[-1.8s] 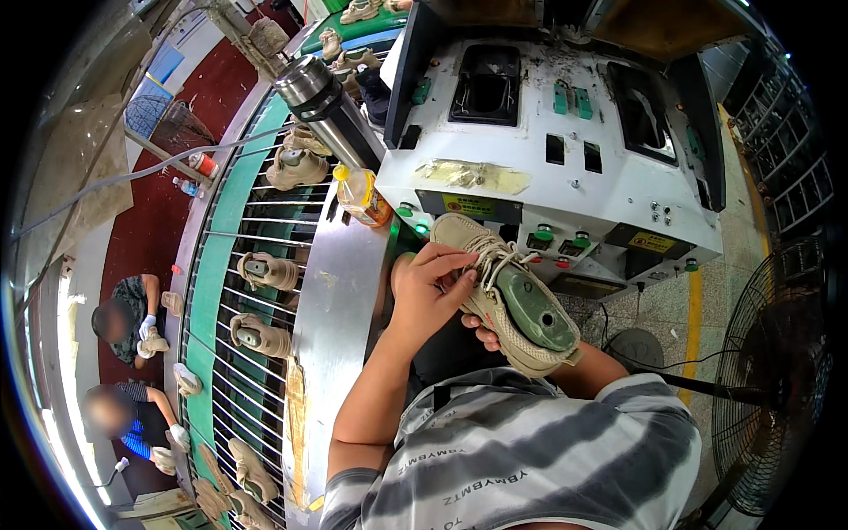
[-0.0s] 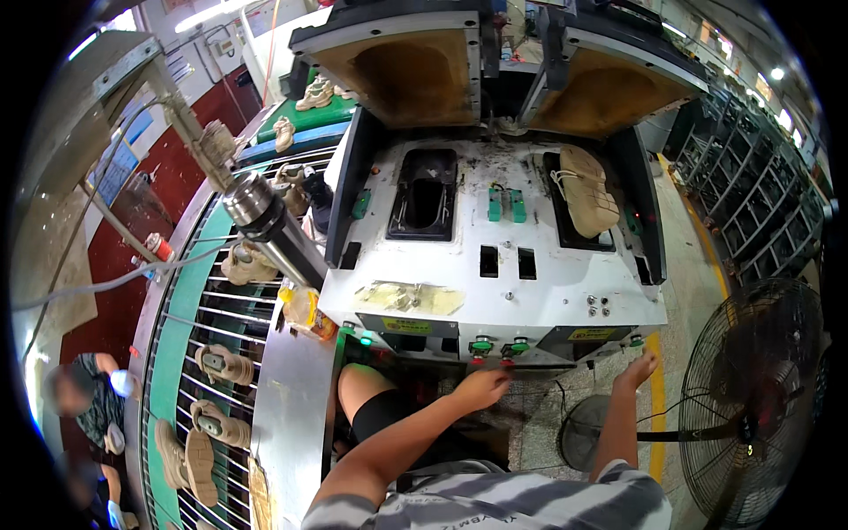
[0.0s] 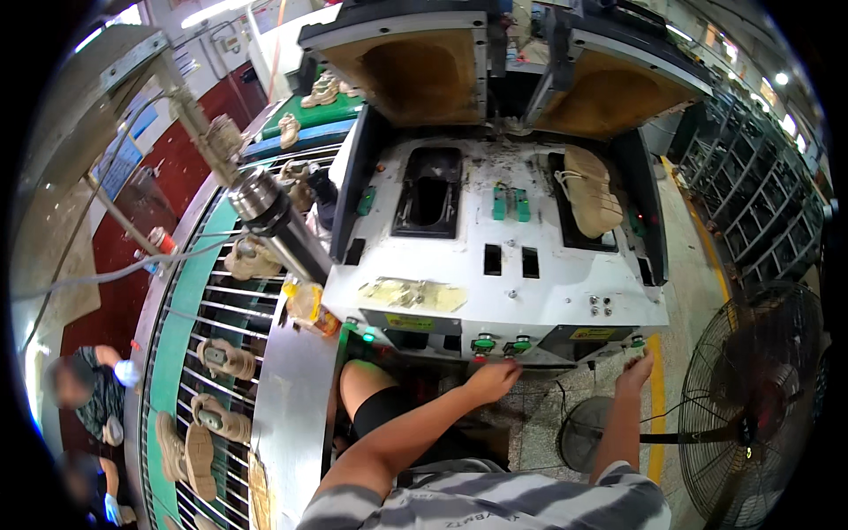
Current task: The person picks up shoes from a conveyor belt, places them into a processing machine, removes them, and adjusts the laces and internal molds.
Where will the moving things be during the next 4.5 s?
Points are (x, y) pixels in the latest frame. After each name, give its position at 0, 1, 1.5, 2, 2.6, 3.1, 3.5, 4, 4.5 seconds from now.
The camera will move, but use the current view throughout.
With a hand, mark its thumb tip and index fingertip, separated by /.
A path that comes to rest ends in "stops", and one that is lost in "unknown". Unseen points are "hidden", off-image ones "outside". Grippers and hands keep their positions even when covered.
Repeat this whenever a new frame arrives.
beige sneaker with green last: (200, 460) (188, 450) (184, 461) (215, 453) (427, 234) (442, 175) (428, 176) (419, 181) hidden
left hand: (516, 375)/(518, 372) (222, 468)/(197, 458) (206, 469)/(186, 465) (257, 468)/(281, 442) (313, 420)/(319, 420) (316, 427)/(321, 428) (318, 409)/(317, 404) (351, 346)/(363, 341) (219, 446)/(215, 447)
right hand: (645, 343)/(641, 347) (459, 378)/(462, 379) (416, 391)/(418, 392) (317, 444)/(298, 408) (449, 221)/(467, 193) (431, 169)/(454, 145) (428, 183)/(449, 169) (458, 389)/(461, 389) (382, 408)/(384, 407)

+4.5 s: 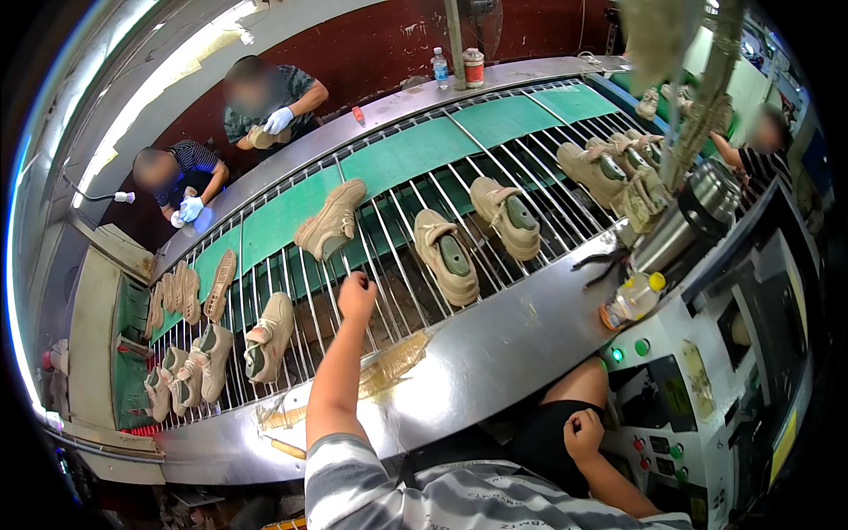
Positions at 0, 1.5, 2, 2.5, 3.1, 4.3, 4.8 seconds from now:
beige sneaker with green last: hidden hidden hidden hidden hidden (787, 432) (732, 478)
beige sneaker with green last: (330, 219) (338, 228) (388, 328) (481, 332) (486, 339) stops
left hand: (370, 284)/(364, 278) (339, 233)/(323, 229) (353, 373)/(372, 348) (460, 381)/(480, 372) (534, 287)/(538, 289) (531, 323)/(530, 319) (590, 355)/(597, 350)
right hand: (571, 421)/(575, 423) (563, 407)/(567, 411) (563, 419)/(566, 422) (585, 469)/(588, 467) (688, 466)/(692, 465) unknown

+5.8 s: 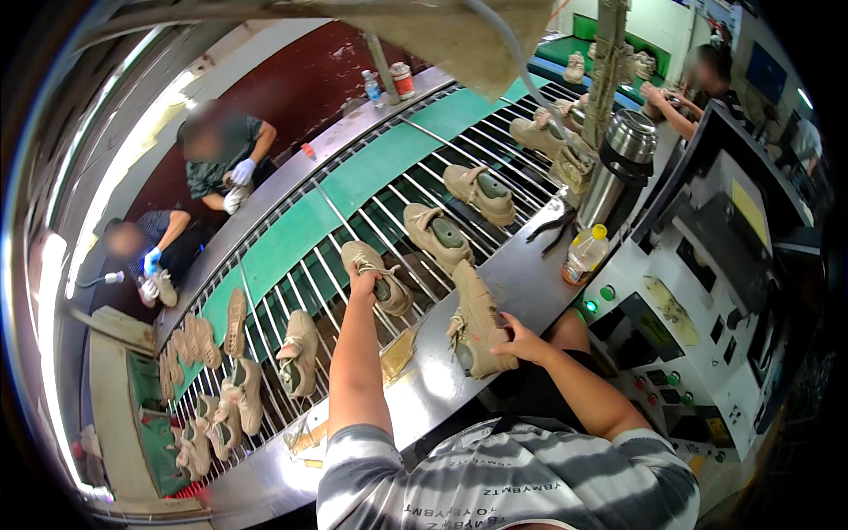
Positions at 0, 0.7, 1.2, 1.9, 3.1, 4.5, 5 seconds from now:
beige sneaker with green last: (378, 277) (384, 275) (404, 257) stops
beige sneaker with green last: hidden (714, 228) (714, 228) (714, 228) (714, 228) (537, 316) (372, 312)
beige sneaker with green last: (478, 322) (589, 367) (777, 367) (783, 330) (783, 338) hidden hidden
left hand: (377, 275)/(353, 261) (386, 268)/(362, 259) (487, 329)/(484, 318) (489, 327)/(488, 321) (548, 347)/(548, 342) (512, 357)/(517, 316) (359, 317)/(361, 315)
right hand: (492, 351)/(500, 313) (624, 394)/(591, 368) (761, 402)/(775, 376) (768, 334)/(780, 326) (653, 374)/(656, 357) (559, 343)/(553, 319) (579, 357)/(580, 353)

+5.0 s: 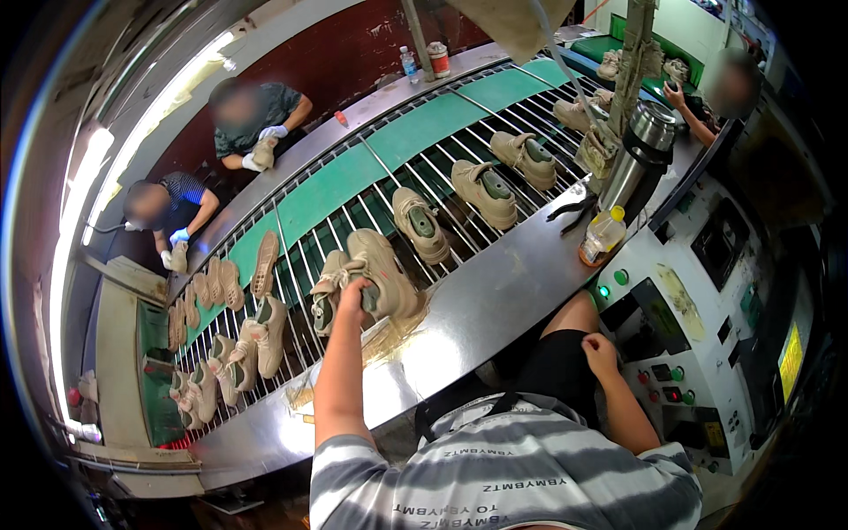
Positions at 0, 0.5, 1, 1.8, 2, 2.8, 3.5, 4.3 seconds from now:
beige sneaker with green last: (382, 274) (380, 258) (381, 261) (392, 254) stops
beige sneaker with green last: (264, 151) (264, 151) (264, 151) (264, 151) (264, 151) (350, 187) (559, 339) (646, 378)
left hand: (368, 282)/(370, 280) (381, 252)/(362, 251) (388, 262)/(365, 264) (353, 260)/(355, 259) (347, 220)/(345, 217) (342, 196)/(343, 191) (487, 355)/(492, 350) (564, 350)/(569, 351)
right hand: (584, 344)/(585, 339) (599, 413)/(600, 415) (596, 329)/(596, 332) (527, 329)/(530, 328) (504, 318)/(505, 317) (497, 320)/(497, 319) (564, 335)/(523, 309) (630, 359)/(593, 337)

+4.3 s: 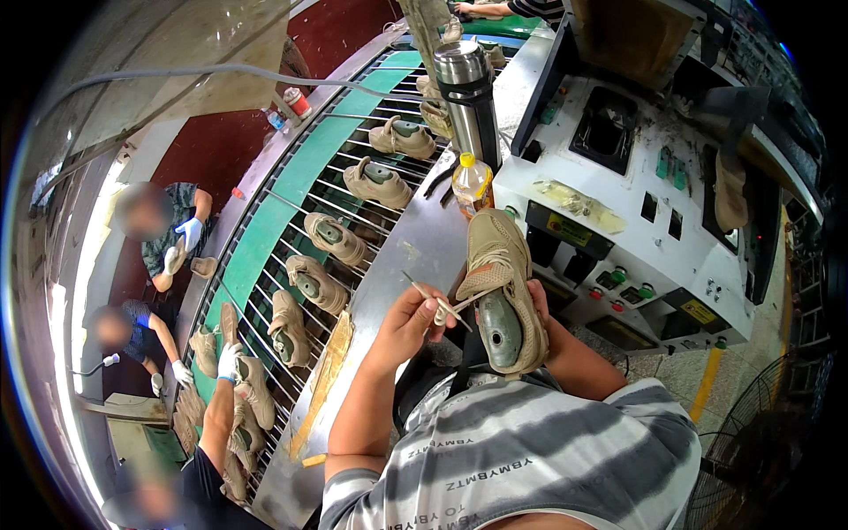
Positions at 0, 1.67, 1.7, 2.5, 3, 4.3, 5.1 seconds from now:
beige sneaker with green last: (730, 189) (730, 189) (730, 189) (730, 189) (729, 187) (363, 313) (298, 319)
beige sneaker with green last: (504, 291) (640, 123) (640, 117) (612, 117) (612, 117) hidden hidden
left hand: (432, 300)/(444, 299) (421, 306)/(419, 307) (423, 305)/(421, 307) (464, 273)/(467, 269) (491, 253)/(499, 251) (355, 338)/(367, 319) (294, 308)/(283, 310)
right hand: (529, 280)/(482, 277) (642, 116)/(661, 104) (640, 107)/(664, 93) (632, 163)/(640, 149) (720, 191)/(734, 184) (445, 341)/(422, 318) (436, 349)/(430, 335)

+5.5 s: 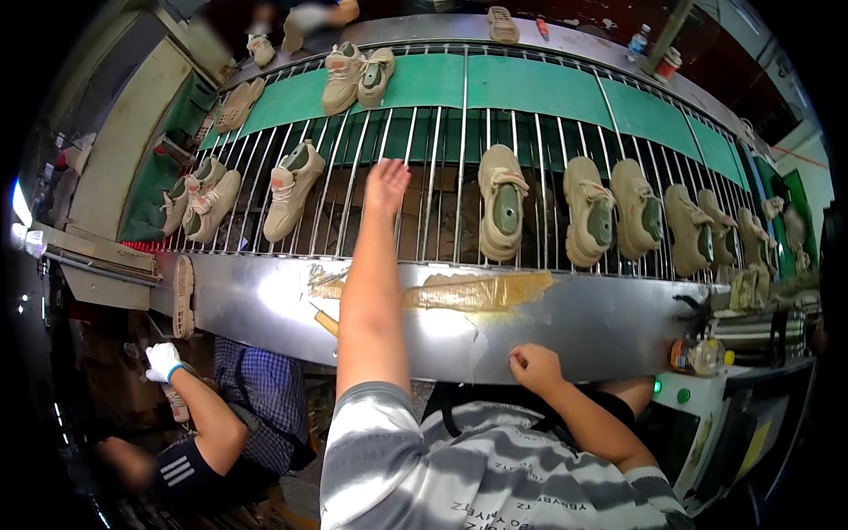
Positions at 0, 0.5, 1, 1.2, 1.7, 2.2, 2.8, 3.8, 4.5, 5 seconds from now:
beige sneaker with green last: (342, 77) (342, 77) (344, 85) (348, 100) (359, 224) (431, 370) (521, 422) (605, 500) (611, 509) (597, 502)
left hand: (383, 160)/(391, 159) (305, 116)/(326, 121) (324, 110)/(327, 111) (332, 123)/(338, 121) (352, 236)/(365, 225) (419, 381)/(422, 363) (449, 434)/(467, 404) (581, 501)/(610, 491) (599, 481)/(585, 485) (603, 465)/(600, 458)
right hand: (513, 361)/(515, 357) (492, 369)/(498, 369) (490, 368)/(497, 369) (488, 367)/(496, 370) (482, 347)/(489, 345) (499, 392)/(496, 394) (547, 377)/(520, 368) (605, 460)/(599, 439) (607, 465)/(593, 450) (600, 463)/(589, 452)

